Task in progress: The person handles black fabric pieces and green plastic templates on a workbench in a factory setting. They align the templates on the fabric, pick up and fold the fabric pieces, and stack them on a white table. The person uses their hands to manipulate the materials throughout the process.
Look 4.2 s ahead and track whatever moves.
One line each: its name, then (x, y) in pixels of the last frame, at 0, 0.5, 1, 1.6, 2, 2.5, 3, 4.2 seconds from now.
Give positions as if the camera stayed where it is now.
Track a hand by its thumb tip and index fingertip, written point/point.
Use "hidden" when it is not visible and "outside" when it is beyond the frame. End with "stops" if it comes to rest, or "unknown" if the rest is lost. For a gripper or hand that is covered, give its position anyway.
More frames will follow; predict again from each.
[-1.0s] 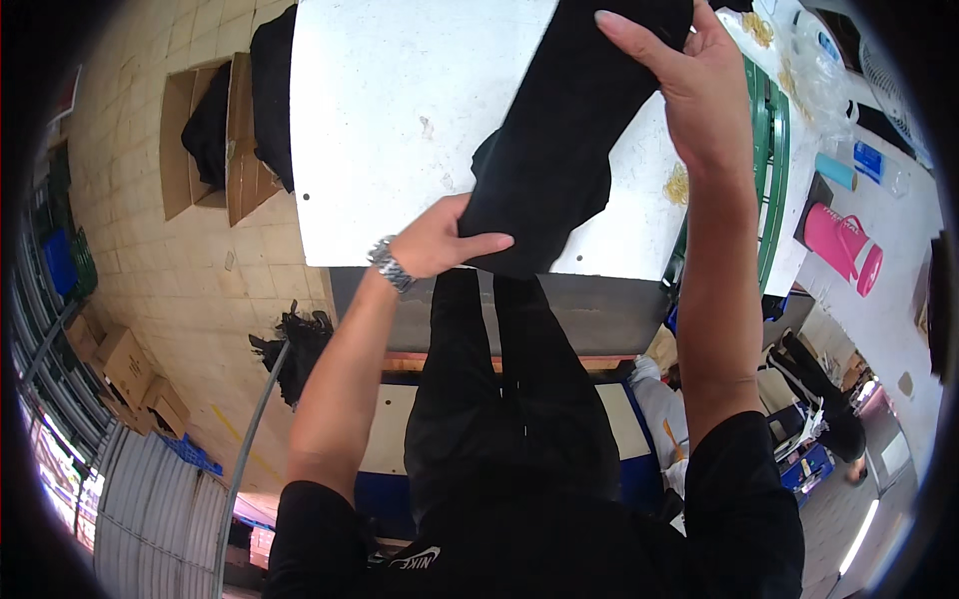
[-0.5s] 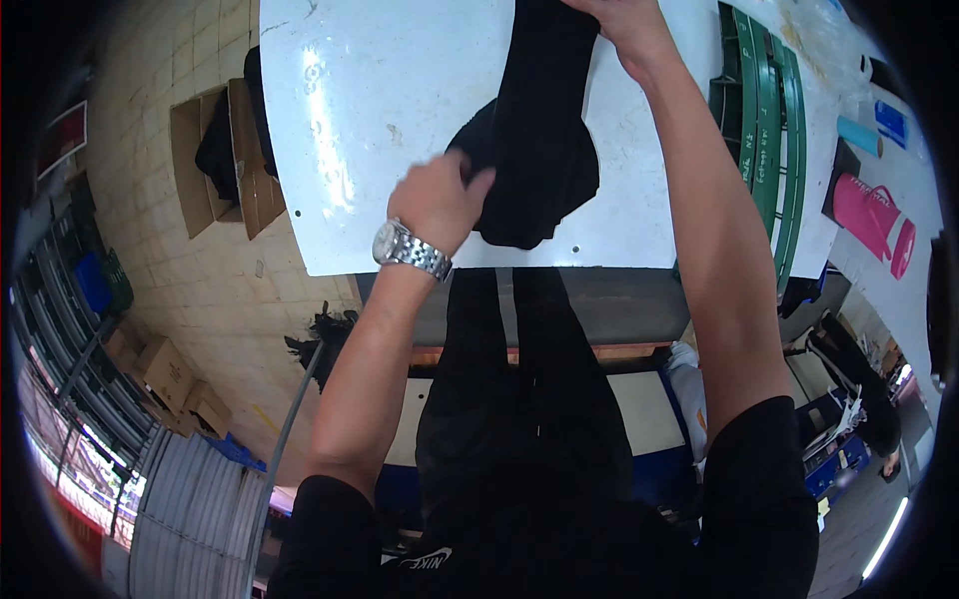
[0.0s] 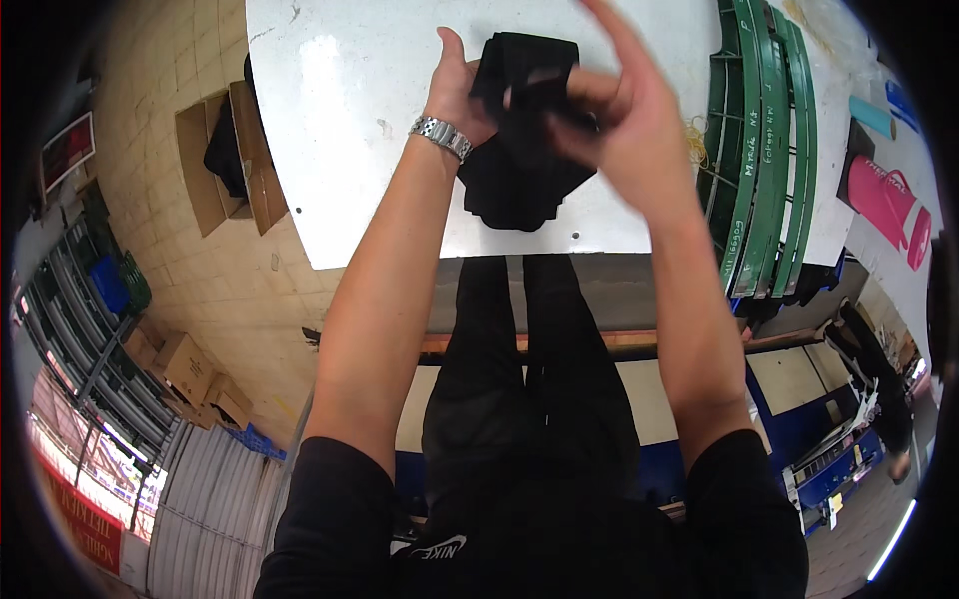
stack of long black fabric pieces: (521, 127) (519, 146) (513, 141) (518, 139) (511, 132) (516, 138) (511, 135) (522, 178)
stack of rounded black fabric pieces: (532, 177) (532, 177) (572, 146) (567, 138) hidden hidden hidden hidden
left hand: (436, 24)/(531, 62) (494, 46)/(493, 84) (461, 144)/(433, 129) (471, 143)/(456, 139) (503, 152)/(490, 144) (504, 144)/(491, 136) (532, 146)/(485, 122) (541, 195)/(534, 166)
right hand: (532, 124)/(544, 46) (517, 237)/(498, 212) (583, 158)/(596, 154) (563, 148)/(574, 150) (522, 150)/(526, 149) (527, 160)/(526, 149) (531, 167)/(526, 154) (667, 130)/(671, 134)

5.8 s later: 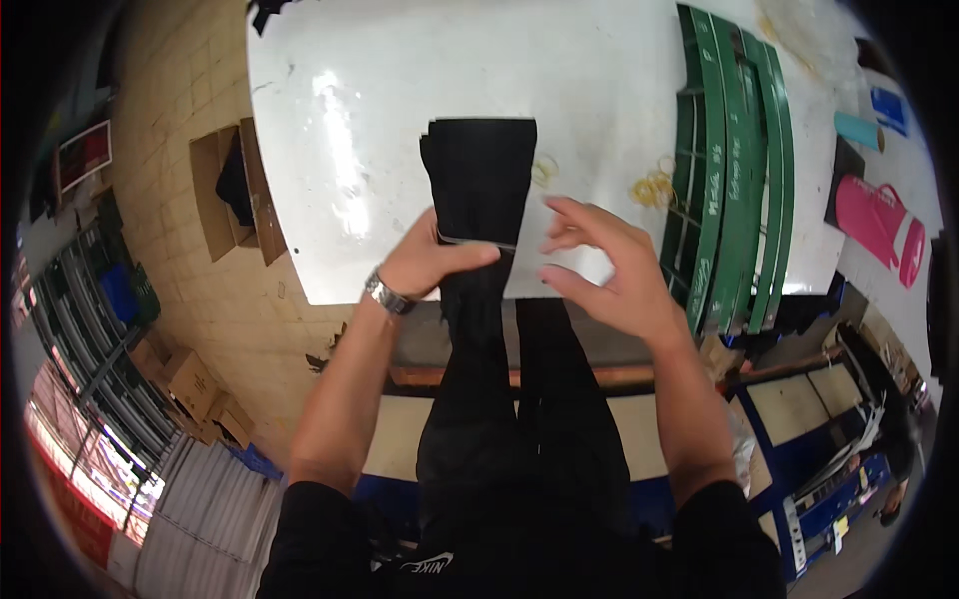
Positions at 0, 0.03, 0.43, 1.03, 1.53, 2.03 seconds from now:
stack of long black fabric pieces: (479, 222) (475, 224) (538, 126) outside hidden hidden
rubber band: (479, 243) (477, 243) (542, 147) hidden hidden hidden
left hand: (498, 258)/(501, 211) (493, 257)/(494, 210) (494, 172)/(513, 123) (471, 229)/(468, 211) (507, 207)/(505, 195) (469, 299)/(474, 281)
right hand: (527, 288)/(523, 210) (545, 278)/(550, 212) (549, 182)/(557, 140) outside (549, 193)/(548, 185) (583, 333)/(607, 307)

